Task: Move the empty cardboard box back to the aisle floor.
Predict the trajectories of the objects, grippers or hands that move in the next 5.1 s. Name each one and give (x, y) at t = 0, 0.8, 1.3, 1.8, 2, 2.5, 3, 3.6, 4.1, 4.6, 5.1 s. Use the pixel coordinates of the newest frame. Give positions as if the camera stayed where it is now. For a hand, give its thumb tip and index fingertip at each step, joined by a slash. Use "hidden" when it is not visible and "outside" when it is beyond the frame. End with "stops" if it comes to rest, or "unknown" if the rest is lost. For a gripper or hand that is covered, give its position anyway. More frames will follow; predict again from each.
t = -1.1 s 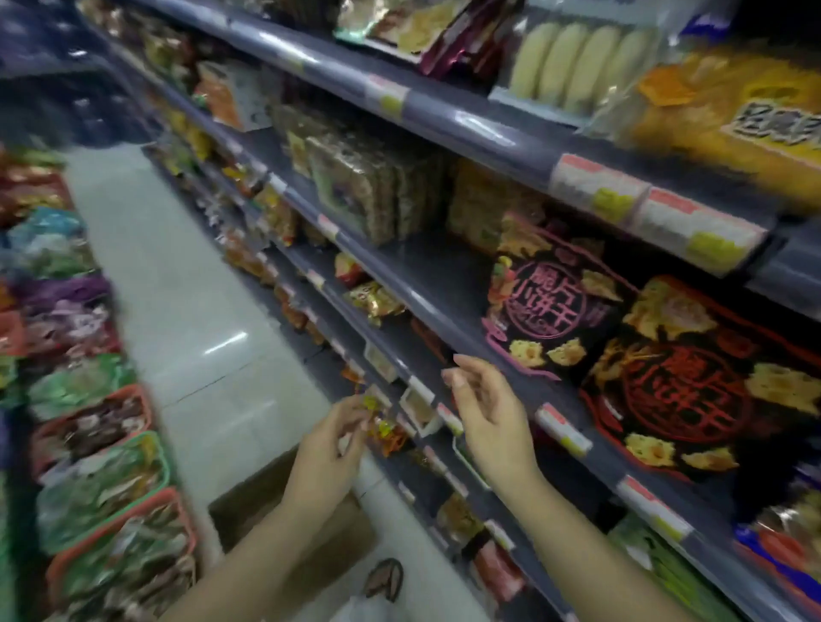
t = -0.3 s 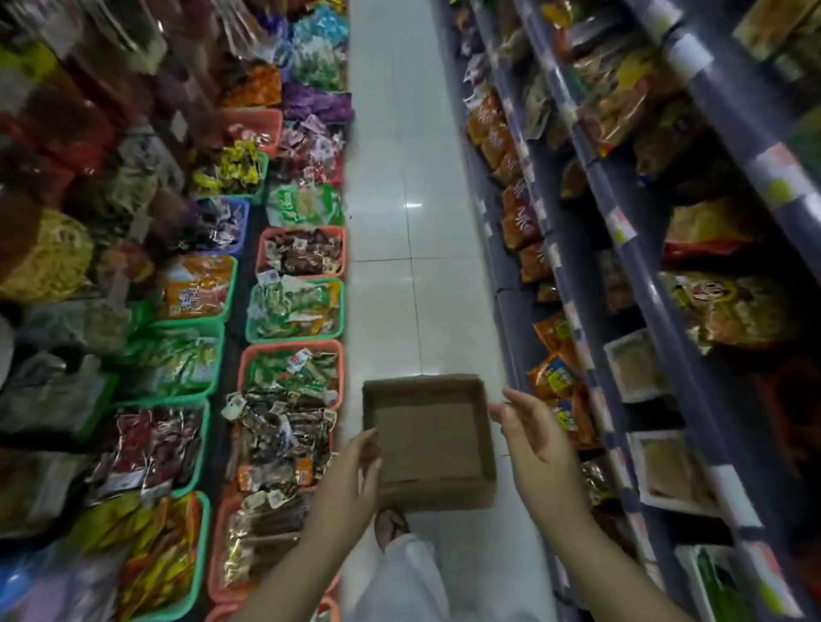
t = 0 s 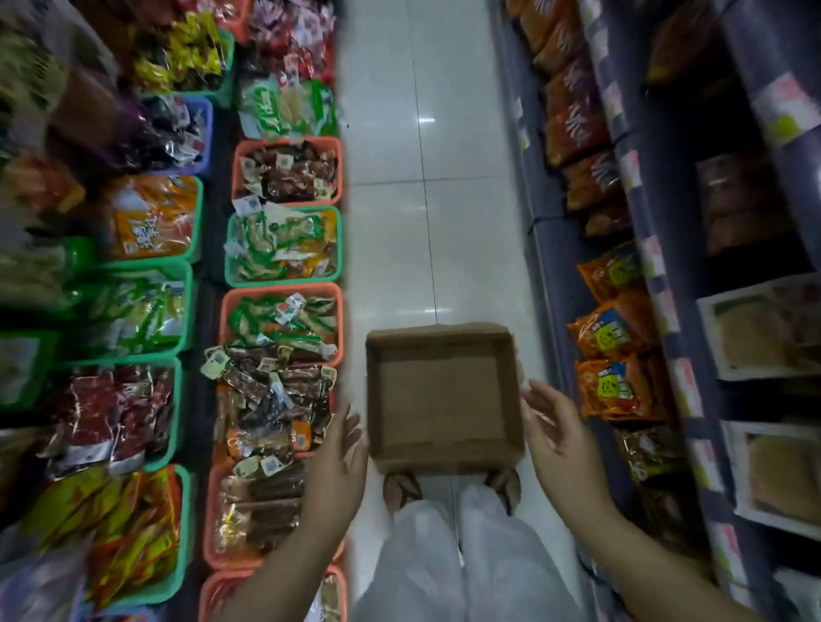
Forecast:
open brown cardboard box: (444, 399) (444, 399) (446, 388) (458, 313) (470, 249) (501, 53) outside outside outside outside outside
left hand: (365, 438)/(350, 400) (386, 398)/(366, 373) (371, 393)/(367, 360) (315, 280)/(309, 234) (186, 166)/(161, 67) unknown
right hand: (521, 413)/(525, 384) (521, 382)/(529, 362) (527, 377)/(533, 353) (621, 276)/(633, 238) (743, 177)/(817, 69) unknown

